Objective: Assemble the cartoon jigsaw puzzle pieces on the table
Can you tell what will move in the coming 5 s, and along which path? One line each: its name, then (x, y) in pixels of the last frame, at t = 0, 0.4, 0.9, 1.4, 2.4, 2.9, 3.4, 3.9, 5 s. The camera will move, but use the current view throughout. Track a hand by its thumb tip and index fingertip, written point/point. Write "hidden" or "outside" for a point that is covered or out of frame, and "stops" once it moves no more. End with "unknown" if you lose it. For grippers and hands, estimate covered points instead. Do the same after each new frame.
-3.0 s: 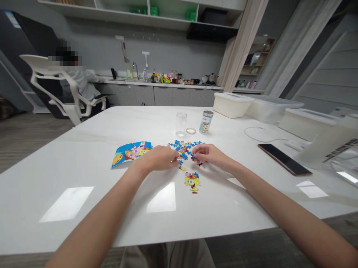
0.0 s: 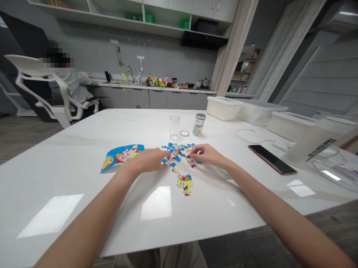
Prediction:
yellow puzzle piece with dark edge: (176, 170) (176, 170) (166, 169) (163, 168) stops
left hand: (166, 164)/(169, 160) (167, 171)/(177, 168) (166, 170)/(165, 170) (166, 161)/(169, 159) (162, 155)/(161, 158) (163, 158)/(164, 161) (162, 156)/(163, 158) (163, 157)/(163, 158) (164, 158)/(164, 157)
right hand: (190, 156)/(190, 157) (187, 163)/(185, 165) (189, 161)/(188, 163) (189, 159)/(189, 162) (189, 160)/(189, 163) (189, 159)/(189, 163) (190, 160)/(188, 163) (187, 161)/(183, 159) (180, 159)/(175, 156)

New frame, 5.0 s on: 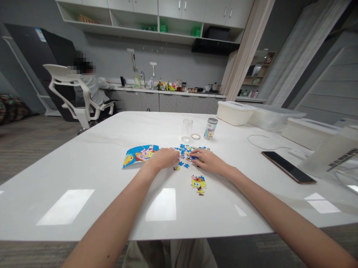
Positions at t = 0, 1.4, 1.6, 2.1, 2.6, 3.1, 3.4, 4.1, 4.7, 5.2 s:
left hand: (177, 159)/(177, 158) (177, 158)/(178, 156) (177, 158)/(178, 156) (176, 157)/(174, 154) (176, 157)/(176, 154) (176, 156)/(173, 154) (174, 155)/(172, 153) (177, 157)/(179, 150) (175, 157)/(178, 154) (175, 156)/(177, 155)
right hand: (192, 161)/(188, 158) (204, 155)/(201, 152) (205, 155)/(201, 152) (203, 152)/(200, 149) (199, 150)/(195, 146) (201, 149)/(198, 150) (201, 150)/(198, 153) (199, 155)/(194, 154) (205, 154)/(201, 153) (203, 154)/(197, 154)

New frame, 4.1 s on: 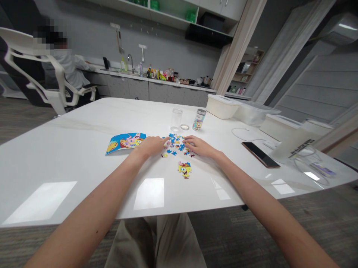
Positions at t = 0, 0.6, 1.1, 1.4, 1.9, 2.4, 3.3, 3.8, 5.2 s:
left hand: (165, 146)/(167, 141) (163, 146)/(166, 144) (163, 146)/(165, 145) (164, 147)/(167, 145) (163, 146)/(164, 145) (161, 146)/(161, 145) (169, 150)/(169, 150) (173, 142)/(171, 143) (175, 147)/(172, 143)
right hand: (186, 145)/(182, 145) (192, 144)/(188, 143) (190, 144)/(185, 144) (193, 143)/(189, 140) (196, 145)/(195, 143) (198, 147)/(197, 143) (196, 148)/(193, 145) (192, 144)/(189, 141) (193, 150)/(190, 142)

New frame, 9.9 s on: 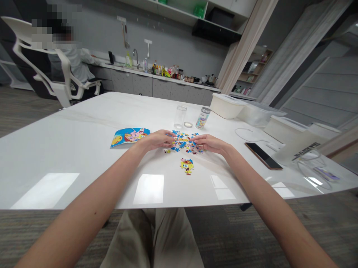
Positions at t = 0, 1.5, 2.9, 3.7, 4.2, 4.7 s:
left hand: (176, 144)/(176, 138) (176, 148)/(178, 141) (173, 151)/(174, 150) (163, 141)/(157, 144) (165, 139)/(162, 138) (164, 139)/(160, 140)

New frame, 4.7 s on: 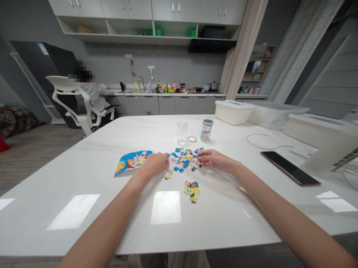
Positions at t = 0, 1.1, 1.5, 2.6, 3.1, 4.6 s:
right hand: (197, 160)/(196, 158) (198, 162)/(196, 159) (197, 163)/(196, 162) (205, 180)/(203, 179) (202, 154)/(201, 153) (201, 156)/(201, 154)

